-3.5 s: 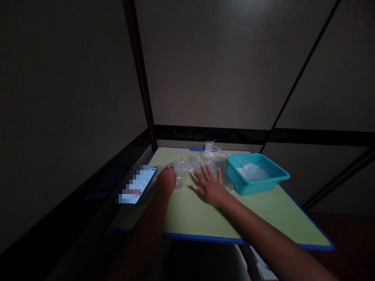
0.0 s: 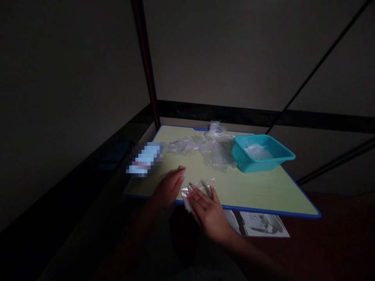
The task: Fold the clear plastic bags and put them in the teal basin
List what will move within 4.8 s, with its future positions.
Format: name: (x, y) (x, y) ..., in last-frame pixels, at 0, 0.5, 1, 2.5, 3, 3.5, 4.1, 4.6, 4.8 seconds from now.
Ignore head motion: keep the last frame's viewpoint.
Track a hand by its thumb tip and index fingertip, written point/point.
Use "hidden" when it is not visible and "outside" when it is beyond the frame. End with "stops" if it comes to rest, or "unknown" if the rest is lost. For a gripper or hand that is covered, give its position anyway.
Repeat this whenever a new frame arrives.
small clear plastic bag: (196, 194) (210, 186) (215, 188) (249, 154) (249, 150) (256, 150) stops
large clear plastic bag: (219, 156) (219, 156) (219, 156) (219, 156) (219, 156) (219, 156) (221, 159) (201, 180) (197, 186)
left hand: (183, 178)/(187, 169) (203, 188)/(206, 173) (211, 186)/(215, 177) (219, 162)/(222, 159) (219, 165)/(221, 163) (219, 174)/(224, 168) (210, 174)/(215, 165) (189, 209)/(193, 201) (188, 214)/(190, 199)
right hand: (192, 208)/(186, 195) (215, 194)/(214, 190) (215, 205)/(220, 184) (247, 151)/(243, 150) (245, 152)/(242, 150) (256, 137)/(252, 137) (236, 197)/(231, 194) (207, 208)/(204, 187) (204, 214)/(198, 193)

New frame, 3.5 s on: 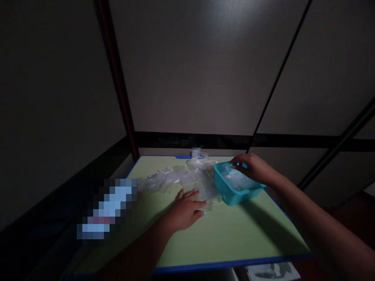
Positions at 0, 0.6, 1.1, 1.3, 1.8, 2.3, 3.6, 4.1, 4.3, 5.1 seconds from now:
large clear plastic bag: (203, 192) (203, 194) (182, 227) (178, 237) (179, 260) (190, 243) (192, 244) (189, 248) (188, 249) (193, 214)
left hand: (203, 214)/(208, 204) (190, 219)/(196, 205) outside/(170, 267) outside/(165, 265) (164, 275)/(179, 260) (177, 246)/(187, 248) (182, 276)/(185, 239) outside/(186, 255) outside/(182, 249) (177, 252)/(177, 234)
right hand: (234, 167)/(230, 166) (222, 253)/(216, 248) (189, 277)/(184, 241) outside/(177, 251) (192, 279)/(177, 262) (212, 225)/(212, 230) outside/(194, 259) outside (211, 269)/(207, 269) (214, 176)/(214, 179)

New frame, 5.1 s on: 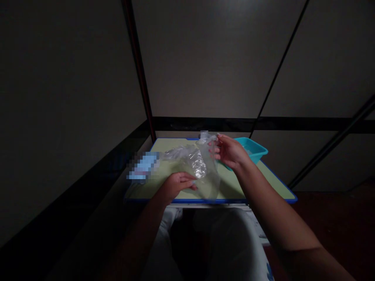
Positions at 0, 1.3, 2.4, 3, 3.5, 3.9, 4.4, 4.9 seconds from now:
large clear plastic bag: (202, 168) (201, 181) (198, 180) (197, 185) (199, 181) (198, 179) (199, 180) (194, 178)
left hand: (193, 182)/(192, 177) (188, 188)/(191, 174) (191, 179)/(191, 167) (192, 181)/(196, 170) (186, 176)/(189, 167) (185, 176)/(187, 171) (182, 172)/(185, 171) (184, 179)/(187, 168)
right hand: (217, 137)/(217, 140) (216, 189)/(214, 184) (209, 193)/(206, 177) (201, 173)/(199, 167) (202, 170)/(201, 167) (206, 173)/(208, 169) (216, 168)/(215, 168) (206, 193)/(201, 169)

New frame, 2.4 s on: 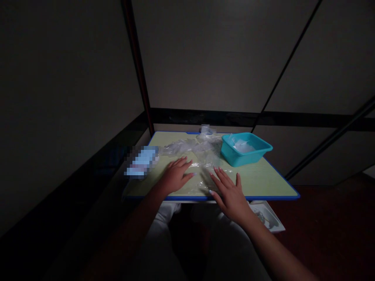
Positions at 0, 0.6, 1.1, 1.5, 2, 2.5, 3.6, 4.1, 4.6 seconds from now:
large clear plastic bag: (201, 176) (199, 181) (201, 177) (200, 175) (201, 176) (197, 175) (194, 181) (197, 181) (203, 180)
left hand: (193, 175)/(193, 162) (193, 177)/(198, 165) (187, 171)/(190, 163) (186, 171)/(188, 166) (184, 168)/(186, 166) (185, 175)/(189, 164) (180, 184)/(181, 171) (188, 200)/(190, 180) (188, 200)/(190, 179)
right hand: (213, 191)/(210, 173) (202, 169)/(200, 162) (204, 165)/(203, 163) (208, 168)/(210, 165) (219, 163)/(218, 164) (209, 190)/(205, 165) (209, 177)/(210, 181) (210, 175)/(213, 178) (229, 182)/(230, 182)

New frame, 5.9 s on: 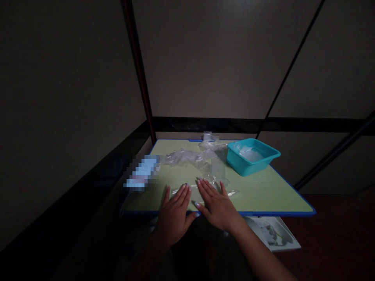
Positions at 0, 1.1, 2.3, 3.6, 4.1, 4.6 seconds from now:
large clear plastic bag: (199, 191) (192, 192) (204, 192) (219, 190) (221, 189) (216, 192)
left hand: (196, 212)/(195, 190) (180, 218)/(182, 195) unknown
right hand: (198, 204)/(198, 182) (204, 202)/(203, 182) (190, 214)/(190, 187) (216, 226)/(217, 188) (237, 195)/(239, 179) (225, 207)/(227, 188)

